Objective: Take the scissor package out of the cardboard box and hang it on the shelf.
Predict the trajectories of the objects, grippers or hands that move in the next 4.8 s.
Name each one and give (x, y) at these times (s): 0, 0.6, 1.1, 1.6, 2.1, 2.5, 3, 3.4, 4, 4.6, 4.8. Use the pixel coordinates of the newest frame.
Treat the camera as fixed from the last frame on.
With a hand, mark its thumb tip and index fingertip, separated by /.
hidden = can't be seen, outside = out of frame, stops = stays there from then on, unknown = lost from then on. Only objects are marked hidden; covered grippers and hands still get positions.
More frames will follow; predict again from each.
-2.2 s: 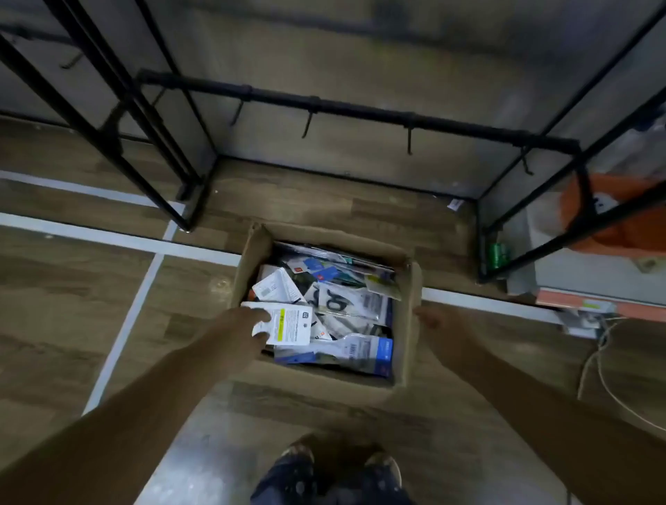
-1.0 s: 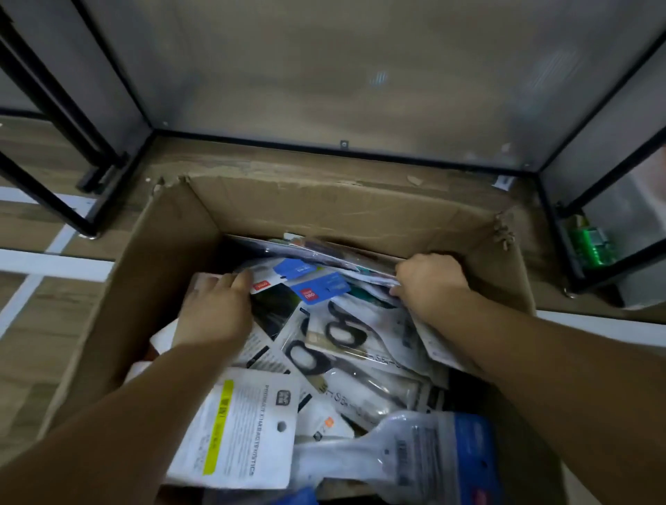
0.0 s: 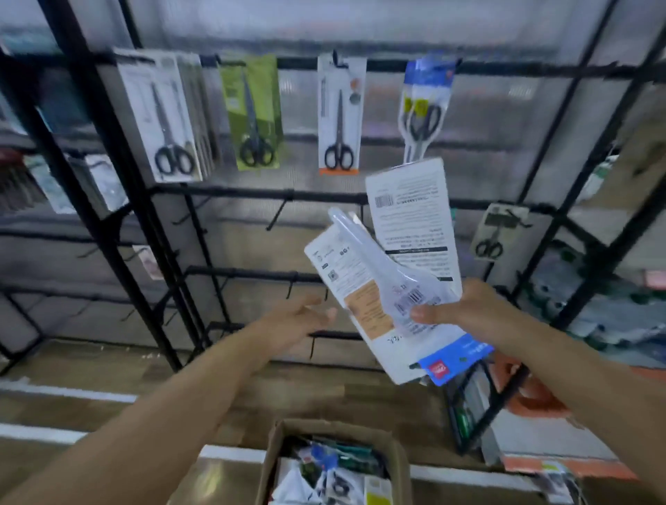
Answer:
white and orange scissors pack: (414, 224) (450, 149) (443, 157) (420, 184) (383, 198) (383, 206) (391, 223) (377, 255) (360, 132) (362, 154) (358, 153)
white pack of black scissors: (366, 304) (413, 213) (426, 175) (373, 155) (321, 109) (323, 128) (347, 161) (327, 255) (236, 190) (238, 191) (244, 192)
blue-topped pack of red scissors: (404, 297) (443, 230) (436, 224) (388, 220) (350, 283) (351, 286) (384, 300) (295, 281) (217, 238) (220, 230) (225, 237)
left hand: (348, 304)/(330, 294) (381, 161)/(404, 171) (440, 193)/(431, 175) (365, 167)/(418, 112) (304, 196)/(350, 118) (329, 206)/(350, 107) (367, 208)/(363, 159) (326, 270)/(295, 211) (230, 201)/(211, 154) (236, 206)/(225, 162) (240, 206)/(229, 163)
right hand: (407, 317)/(407, 298) (444, 256)/(433, 236) (442, 250)/(433, 197) (566, 92)/(465, 170) (425, 220)/(404, 191) (423, 233)/(402, 203) (432, 246)/(428, 227) (418, 285)/(413, 260) (344, 164)/(348, 150) (341, 178)/(363, 132) (340, 177)/(362, 131)

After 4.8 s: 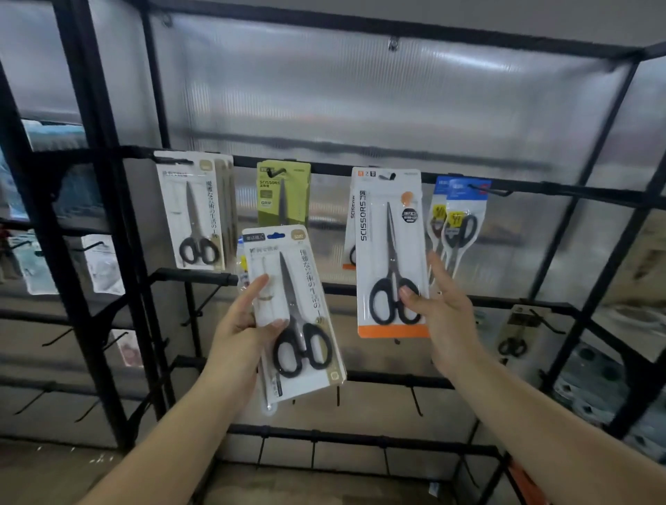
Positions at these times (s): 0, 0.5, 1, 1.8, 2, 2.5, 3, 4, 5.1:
white and orange scissors pack: (390, 253) (379, 236) (371, 219) stops
white pack of black scissors: (291, 312) (288, 301) (342, 297) (250, 269) (197, 236) (179, 231) (192, 220) stops
blue-topped pack of red scissors: (263, 364) (262, 357) (295, 286) (149, 286) (102, 276) (70, 269) (191, 276) (481, 259) (458, 228)
left hand: (282, 325)/(273, 274) (288, 311)/(280, 261) (330, 311)/(317, 254) (151, 314)/(105, 240) (99, 299)/(47, 221) (59, 291)/(7, 220) (178, 304)/(155, 232) (443, 268)/(464, 206) (359, 424)/(363, 375)
right hand: (397, 296)/(420, 248) (399, 249)/(404, 227) (367, 327)/(368, 307) (267, 296)/(263, 271) (199, 258)/(208, 226) (166, 228)/(191, 191) (197, 247)/(226, 197) (524, 243)/(525, 189) (416, 422)/(407, 403)

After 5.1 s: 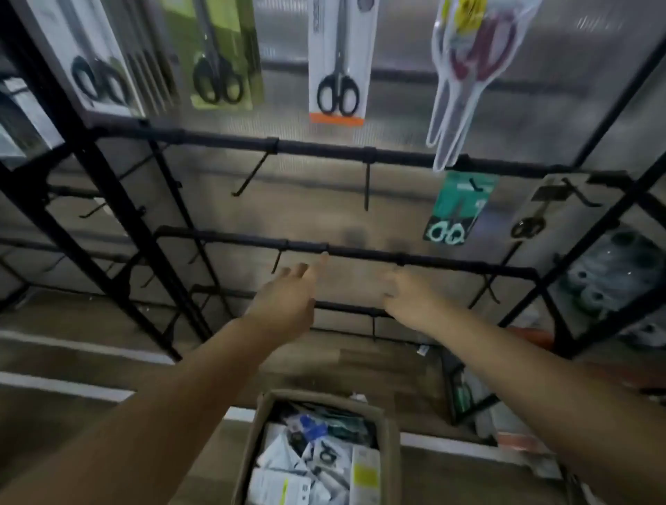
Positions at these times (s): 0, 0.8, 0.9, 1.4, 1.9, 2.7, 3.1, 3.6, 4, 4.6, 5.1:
blue-topped pack of red scissors: hidden (314, 429) (314, 429) (308, 420) (296, 428) (408, 275) (521, 221) (546, 170) (574, 176) (580, 155) outside
blue and white pack of black scissors: hidden (296, 426) (296, 426) (299, 423) (280, 440) (232, 307) hidden hidden hidden (402, 191) (498, 268)
white and orange scissors pack: hidden (309, 417) (309, 417) (300, 416) (287, 406) outside hidden hidden outside (290, 55) (384, 153)
left hand: (312, 290)/(322, 241) (287, 433)/(286, 410) (290, 436)/(286, 412) (296, 416)/(295, 413) (283, 415)/(283, 416) unknown
right hand: (378, 292)/(374, 274) (321, 438)/(335, 407) (313, 435)/(327, 404) (307, 422)/(307, 417) (308, 412)/(313, 416) (411, 132)/(468, 10) unknown

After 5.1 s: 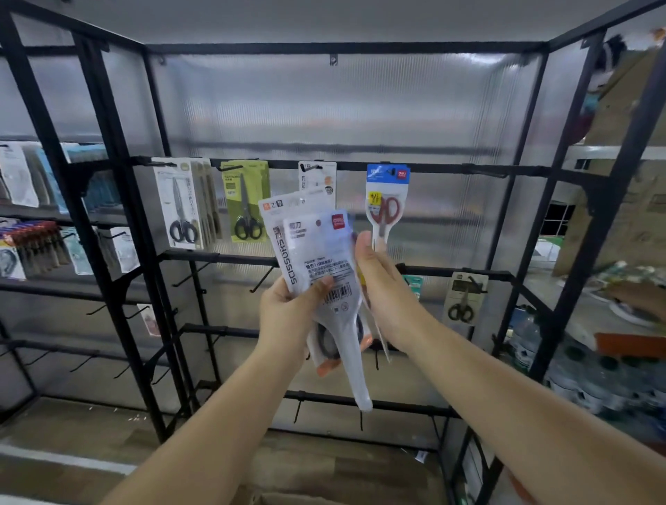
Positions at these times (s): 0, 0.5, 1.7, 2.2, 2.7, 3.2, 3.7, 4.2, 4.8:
blue-topped pack of red scissors: (371, 302) (333, 271) (390, 204) (397, 214) (377, 189) (377, 189) (377, 189) (377, 189) hidden
blue and white pack of black scissors: (331, 292) (327, 280) (342, 239) (338, 240) (340, 241) (364, 229) (352, 235) (354, 237) (399, 223)
white and orange scissors pack: (302, 266) (305, 257) (319, 214) (314, 215) (316, 216) (326, 230) (328, 227) (324, 227) (331, 229)
left hand: (331, 280)/(329, 267) (330, 270)/(329, 255) (339, 227)/(337, 218) (336, 229)/(334, 219) (338, 228)/(335, 218) (328, 220)/(335, 218) (331, 219)/(342, 212) (327, 220)/(335, 212) (325, 222)/(331, 212)
right hand: (349, 225)/(334, 228) (343, 249)/(331, 224) (397, 176)/(410, 157) (398, 177)/(409, 162) (371, 201)/(376, 177) (370, 210)/(373, 202) (333, 209)/(336, 214) (345, 222)/(350, 187) (392, 196)/(409, 164)

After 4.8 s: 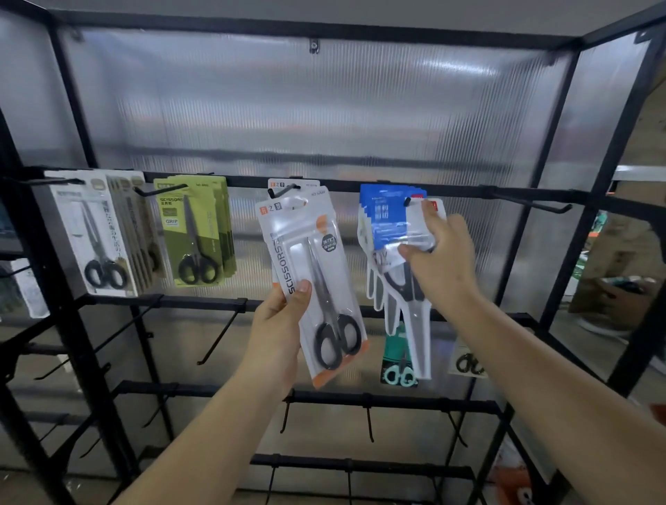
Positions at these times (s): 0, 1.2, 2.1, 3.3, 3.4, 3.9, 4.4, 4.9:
blue and white pack of black scissors: (408, 269) (390, 248) stops
white and orange scissors pack: (314, 283) (275, 263) (276, 280) (281, 241) stops
left hand: (306, 281)/(316, 264) (254, 268)/(243, 226) (240, 256)/(242, 226) (259, 463)/(265, 435) outside/(253, 502) outside outside outside
right hand: (404, 237)/(428, 191) (288, 265)/(289, 192) (291, 263)/(292, 203) (328, 451)/(323, 423) outside/(331, 477) outside outside outside

